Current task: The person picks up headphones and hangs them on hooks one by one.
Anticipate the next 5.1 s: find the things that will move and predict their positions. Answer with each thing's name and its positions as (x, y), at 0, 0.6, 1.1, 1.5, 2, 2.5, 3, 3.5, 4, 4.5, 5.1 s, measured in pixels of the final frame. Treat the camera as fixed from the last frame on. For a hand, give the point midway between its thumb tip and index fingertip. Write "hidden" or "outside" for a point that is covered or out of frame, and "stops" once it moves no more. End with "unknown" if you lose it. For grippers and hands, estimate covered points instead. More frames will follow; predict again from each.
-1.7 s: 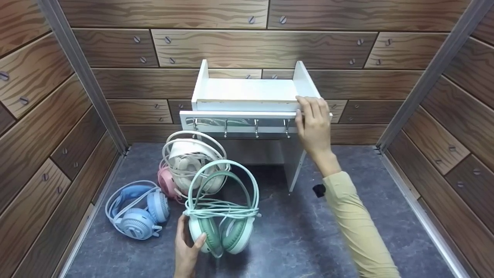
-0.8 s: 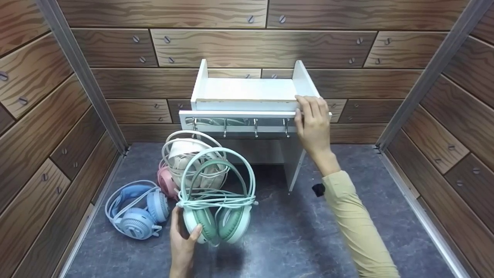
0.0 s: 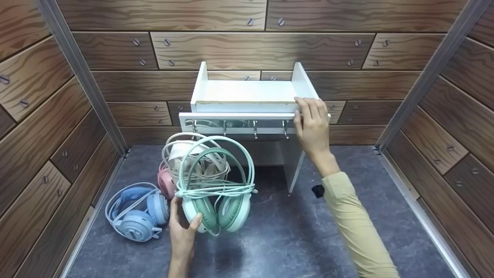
mint green headphones: (216, 190) (218, 185) (221, 183) (224, 181) (227, 179) (228, 177) stops
left hand: (199, 205) (201, 201) (209, 199) (213, 199) (218, 200) (223, 199) (223, 197) (213, 197) (198, 204) (172, 209) (132, 217)

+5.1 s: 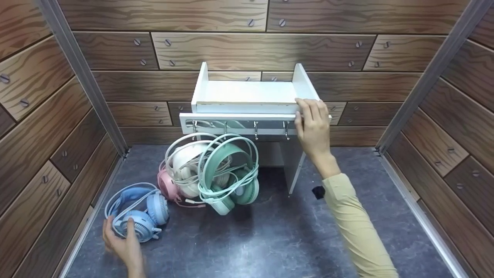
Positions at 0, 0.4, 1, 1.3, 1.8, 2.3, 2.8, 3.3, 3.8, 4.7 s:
left hand: (132, 218) (131, 223) (138, 225) (140, 227) (141, 228) (145, 226) (142, 231) (138, 237) (135, 232) (139, 231)

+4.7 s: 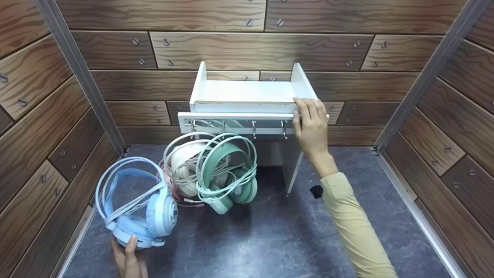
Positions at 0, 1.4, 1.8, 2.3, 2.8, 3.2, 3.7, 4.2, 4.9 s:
light blue headphones: (138, 205) (167, 197) (170, 194) (181, 191) (198, 189) (211, 189) (229, 186) (238, 183) (242, 179)
left hand: (137, 230) (161, 221) (165, 220) (173, 216) (187, 212) (201, 212) (216, 208) (226, 202) (233, 197)

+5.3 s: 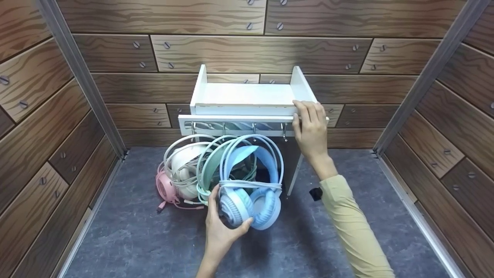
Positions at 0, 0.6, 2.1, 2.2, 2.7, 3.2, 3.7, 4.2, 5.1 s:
left hand: (243, 202) (251, 205) (253, 203) (253, 203) (252, 203) (248, 202) (240, 203) (236, 206) (221, 206)

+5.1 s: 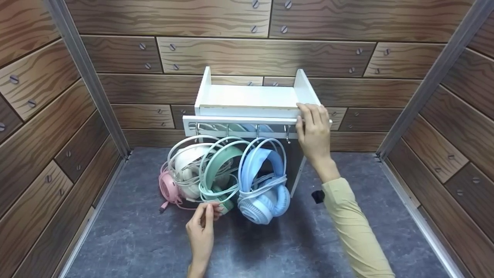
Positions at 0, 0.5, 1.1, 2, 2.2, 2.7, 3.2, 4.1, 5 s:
left hand: (223, 207) (215, 205) (206, 209) (192, 205) (190, 204) (184, 203) (180, 202) (177, 196) (177, 193)

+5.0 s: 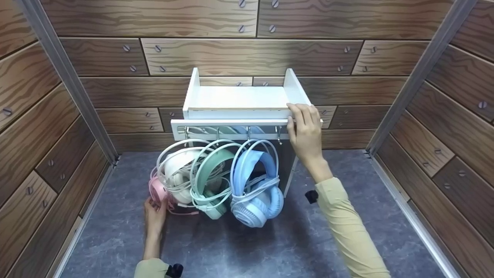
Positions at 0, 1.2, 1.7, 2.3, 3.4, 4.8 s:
pink headphones: (159, 191) (159, 189) (158, 189) (157, 190) (157, 198) (158, 206)
left hand: (168, 199) (166, 191) (166, 190) (167, 191) (161, 199) (156, 209)

